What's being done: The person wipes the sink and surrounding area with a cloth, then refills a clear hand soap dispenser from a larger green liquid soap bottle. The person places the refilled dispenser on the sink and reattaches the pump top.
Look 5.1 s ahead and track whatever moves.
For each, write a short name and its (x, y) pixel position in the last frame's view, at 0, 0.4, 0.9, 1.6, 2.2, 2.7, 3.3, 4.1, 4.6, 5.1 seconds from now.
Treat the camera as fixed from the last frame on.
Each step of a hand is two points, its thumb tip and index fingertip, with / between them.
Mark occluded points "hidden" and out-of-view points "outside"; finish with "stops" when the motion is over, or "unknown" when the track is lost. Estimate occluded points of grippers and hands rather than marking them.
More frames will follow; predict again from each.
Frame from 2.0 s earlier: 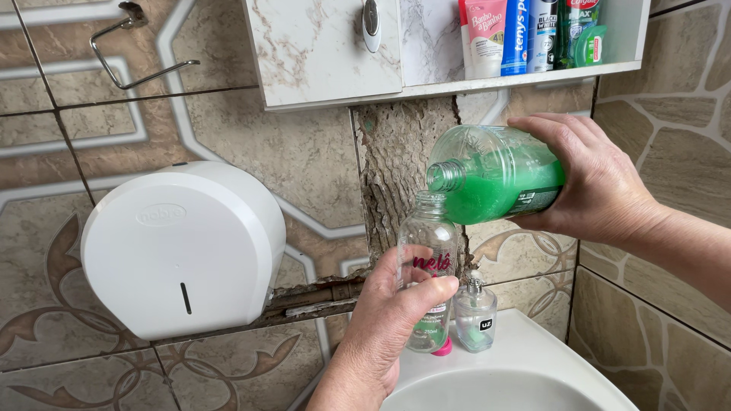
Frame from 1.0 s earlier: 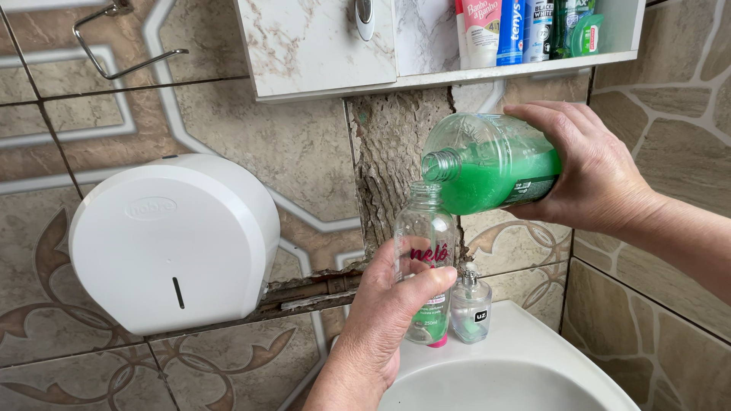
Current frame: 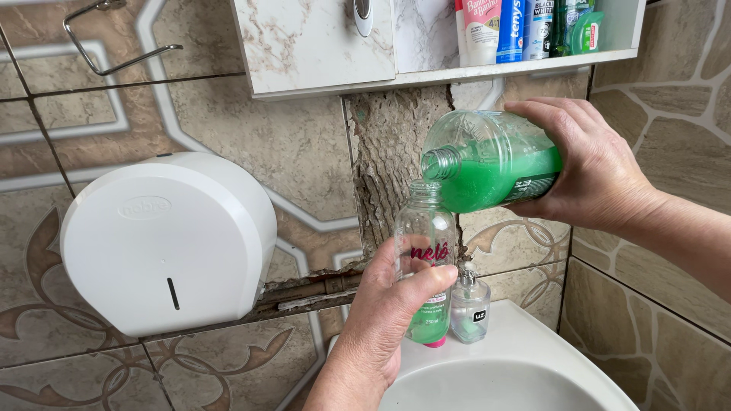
left hand: (446, 272)/(431, 245) (449, 272)/(433, 244) (445, 274)/(432, 248) (447, 272)/(434, 249) (446, 272)/(433, 246) (445, 271)/(434, 250) (446, 271)/(433, 247) (445, 266)/(431, 242) (446, 260)/(433, 238) (444, 254)/(432, 231)

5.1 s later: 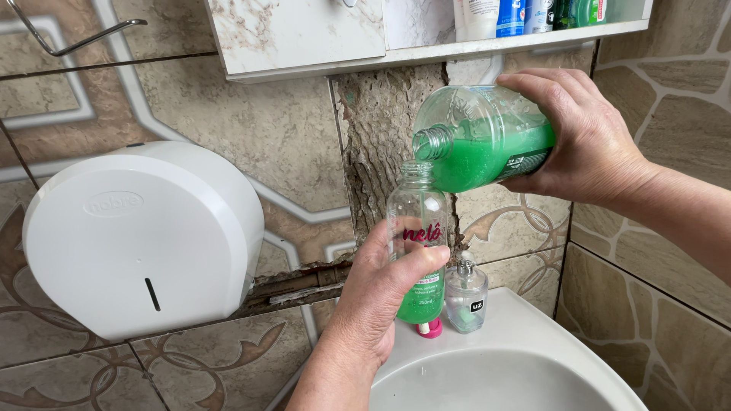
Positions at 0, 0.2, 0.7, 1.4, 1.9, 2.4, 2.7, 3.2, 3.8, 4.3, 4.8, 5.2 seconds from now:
large green Premisse soap bottle: (491, 138) (491, 137) (493, 133) (495, 135) (495, 136) (495, 135) (496, 135) (494, 132) (498, 129) stops
left hand: (441, 250)/(426, 223) (439, 251)/(427, 225) (441, 238)/(432, 222) (377, 210)/(428, 222) (380, 209)/(429, 225) (381, 210)/(430, 226) (382, 210)/(431, 226) (381, 206)/(429, 222) stops
right hand: (504, 179)/(505, 79) (505, 178)/(505, 78) (508, 177)/(510, 74) (509, 178)/(511, 74) (510, 178)/(513, 75) (511, 177)/(512, 74) (511, 176)/(512, 72) (510, 172)/(511, 71) (512, 171)/(514, 68) (514, 169)/(514, 66) stops

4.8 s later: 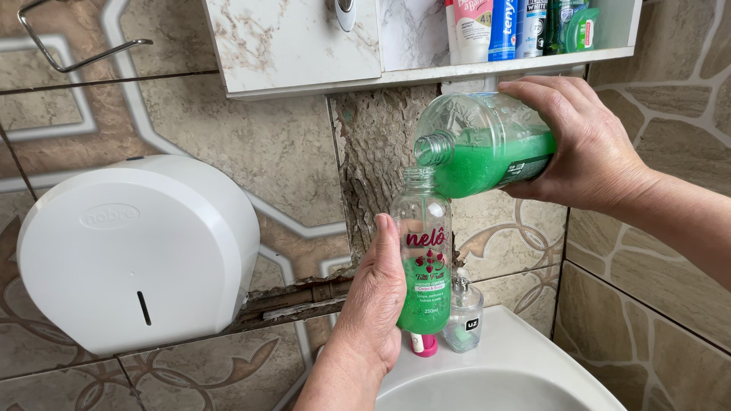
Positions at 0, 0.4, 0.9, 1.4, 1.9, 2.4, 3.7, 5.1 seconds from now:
large green Premisse soap bottle: (492, 144) (493, 143) (494, 141) (494, 139) (499, 136) (502, 135) stops
left hand: (380, 216)/(426, 230) (380, 216)/(427, 229) (383, 216)/(428, 229) (382, 215)/(430, 227) (384, 213)/(434, 225) (386, 212)/(437, 225) (388, 216)/(418, 219) (389, 211)/(435, 217)
right hand: (509, 186)/(508, 87) (509, 185)/(507, 85) (511, 184)/(509, 81) (509, 183)/(509, 79) (514, 178)/(515, 75) (517, 179)/(518, 74) (522, 179)/(522, 73) (521, 174)/(523, 66)

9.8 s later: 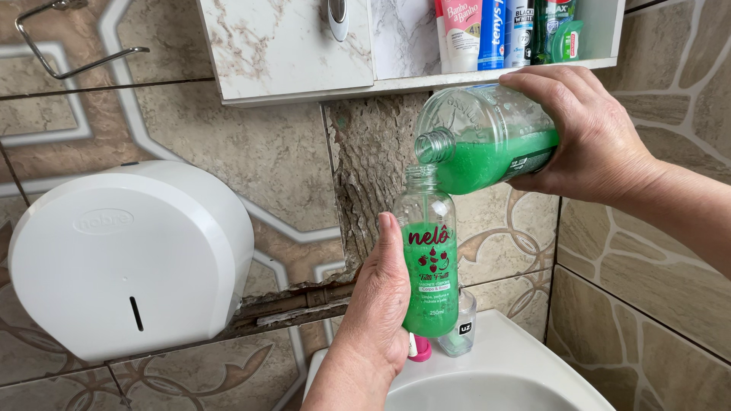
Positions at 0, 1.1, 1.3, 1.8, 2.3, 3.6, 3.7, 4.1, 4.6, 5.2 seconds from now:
large green Premisse soap bottle: (495, 138) (495, 137) (496, 137) (499, 137) (499, 137) (499, 132) (500, 131) (503, 130) (506, 128) (507, 126)
left hand: (383, 215)/(432, 230) (384, 215)/(431, 224) (385, 210)/(435, 225) (386, 211)/(429, 220) (387, 214)/(431, 222) (389, 212)/(433, 220) (389, 210)/(433, 217) (391, 210)/(438, 219) stops
right hand: (513, 176)/(508, 77) (510, 176)/(509, 77) (513, 178)/(511, 77) (516, 179)/(515, 75) (515, 176)/(516, 74) (517, 167)/(515, 69) (518, 167)/(516, 69) (521, 168)/(518, 66) (524, 166)/(521, 60) (527, 164)/(524, 57)

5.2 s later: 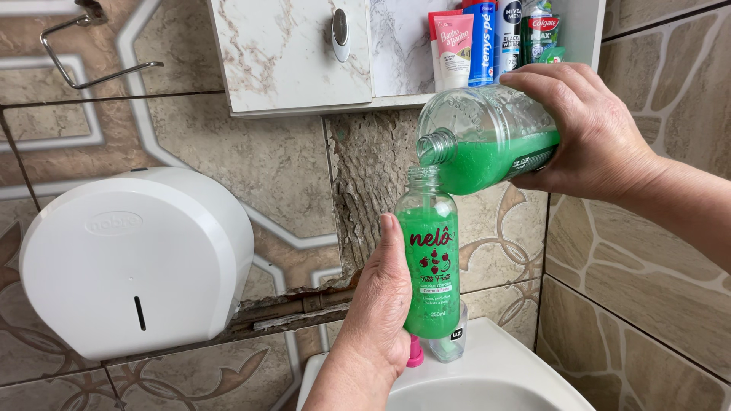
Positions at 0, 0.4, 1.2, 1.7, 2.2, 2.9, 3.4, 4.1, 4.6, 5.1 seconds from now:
small clear Nelô soap bottle: (429, 252) (429, 252) (429, 251) (430, 252) (431, 251) (429, 249) (426, 249) (422, 249) (401, 261) (324, 281)
large green Premisse soap bottle: (496, 139) (496, 139) (496, 138) (498, 138) (501, 135) (498, 135) (497, 136) (500, 164) (497, 224) (421, 332)
left hand: (387, 216)/(434, 228) (387, 215)/(434, 226) (384, 215)/(433, 228) (385, 214)/(434, 222) (387, 211)/(437, 223) (385, 213)/(434, 220) (382, 211)/(432, 219) (372, 212)/(428, 218) (348, 221)/(410, 233) (302, 263)/(341, 259)
right hand: (516, 175)/(509, 76) (514, 175)/(509, 76) (513, 176)/(510, 76) (516, 175)/(513, 76) (520, 173)/(517, 73) (515, 173)/(515, 72) (513, 177)/(514, 74) (493, 222)/(526, 119) (462, 261)/(525, 194) (395, 355)/(434, 312)

